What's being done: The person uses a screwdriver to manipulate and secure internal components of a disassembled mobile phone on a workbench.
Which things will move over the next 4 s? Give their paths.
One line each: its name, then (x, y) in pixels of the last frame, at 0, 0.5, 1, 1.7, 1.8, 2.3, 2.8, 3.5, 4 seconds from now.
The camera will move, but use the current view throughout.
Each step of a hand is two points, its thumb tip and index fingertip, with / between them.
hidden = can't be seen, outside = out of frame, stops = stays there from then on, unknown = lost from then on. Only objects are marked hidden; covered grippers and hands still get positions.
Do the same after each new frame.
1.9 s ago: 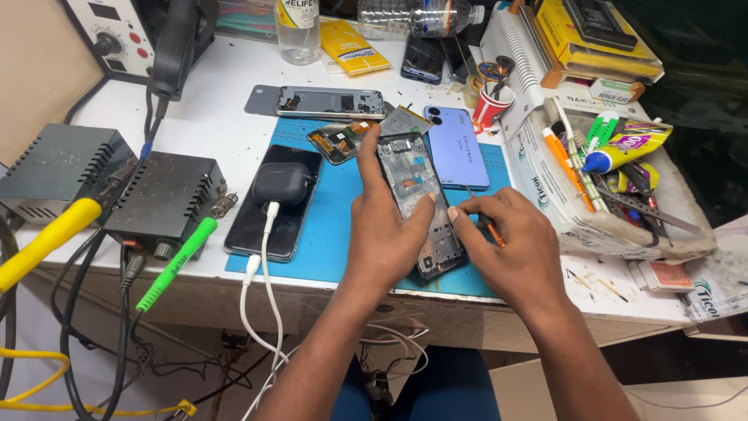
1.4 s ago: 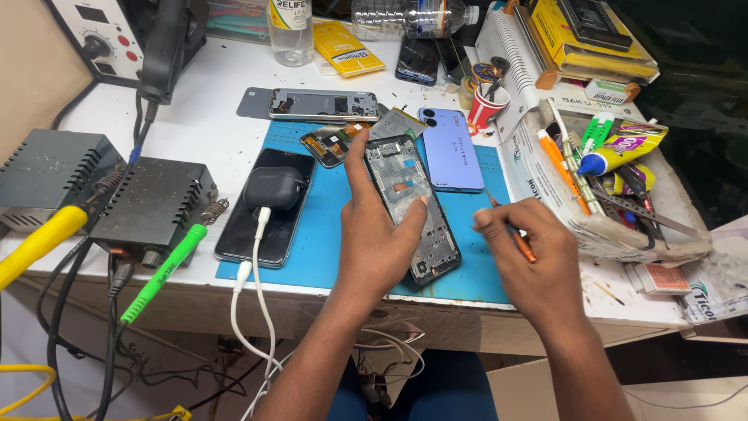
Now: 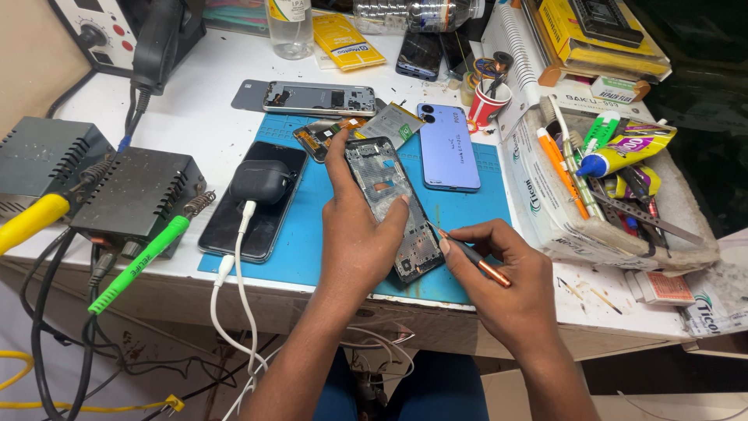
orange-handled screwdriver: (477, 260) (492, 282) (493, 285) (481, 270) (476, 264) (477, 259) (470, 247) (468, 239) (478, 254)
left hand: (396, 200)/(340, 129) (397, 200)/(340, 130) (396, 200)/(338, 130) (394, 202)/(335, 139) stops
right hand: (448, 250)/(454, 240) (463, 259)/(466, 257) (465, 265)/(468, 262) (455, 252)/(461, 253) (450, 247)/(457, 246) (451, 240)/(457, 246) (446, 228)/(454, 238) (449, 218)/(459, 231) (457, 232)/(465, 249)

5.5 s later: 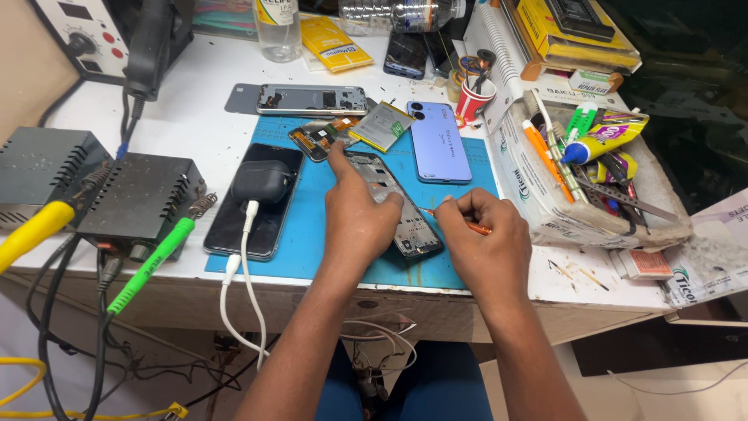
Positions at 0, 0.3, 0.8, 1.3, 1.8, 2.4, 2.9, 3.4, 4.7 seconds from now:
orange-handled screwdriver: (463, 222) (469, 229) (463, 223) (458, 237) (450, 233) (457, 245) (467, 250) (459, 244) (448, 226)
right hand: (445, 203)/(451, 222) (450, 206)/(454, 226) (446, 203)/(455, 222) (434, 222)/(445, 224) (426, 220)/(438, 222) (433, 229)/(445, 228) (444, 236)/(456, 236) (438, 233)/(451, 236) (427, 213)/(439, 217)

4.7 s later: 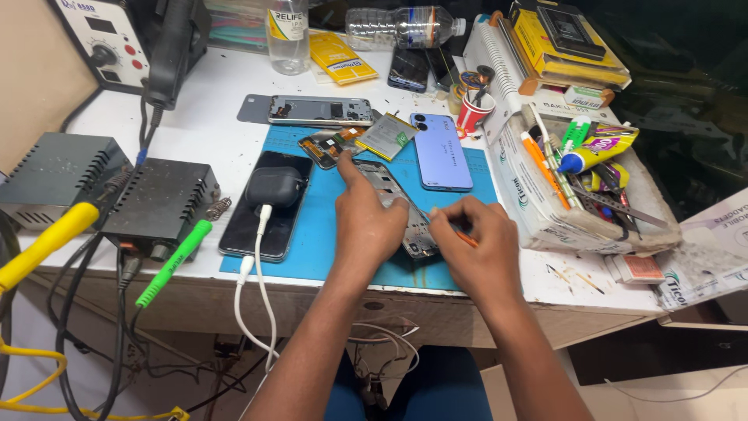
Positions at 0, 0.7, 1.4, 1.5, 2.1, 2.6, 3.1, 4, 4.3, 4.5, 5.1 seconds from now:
orange-handled screwdriver: (452, 229) (463, 235) (486, 210) (483, 209) (445, 203) (479, 211) (449, 210) (468, 247) stops
left hand: (396, 201)/(342, 153) (396, 199)/(341, 151) (402, 195)/(348, 138) (403, 196)/(352, 140) (398, 195)/(355, 136) (397, 195)/(354, 137) (396, 194)/(349, 136) (398, 198)/(355, 146) stops
right hand: (433, 217)/(443, 221) (441, 219)/(446, 229) (460, 191)/(454, 185) (456, 185)/(449, 179) (425, 206)/(434, 197) (452, 211)/(455, 196) (425, 207)/(434, 204) (447, 238)/(453, 235) stops

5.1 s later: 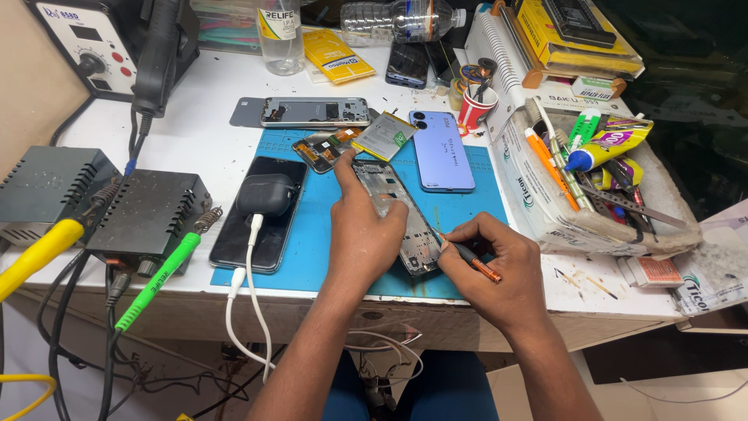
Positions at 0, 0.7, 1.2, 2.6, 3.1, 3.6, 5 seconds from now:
orange-handled screwdriver: (469, 256) (449, 236) (451, 238) (463, 253) (451, 227) stops
right hand: (446, 249)/(454, 245) (430, 235)/(435, 226) (430, 234)/(434, 223) (441, 249)/(444, 234) (432, 216)/(437, 213) (431, 217)/(440, 217) (432, 220)/(435, 211)

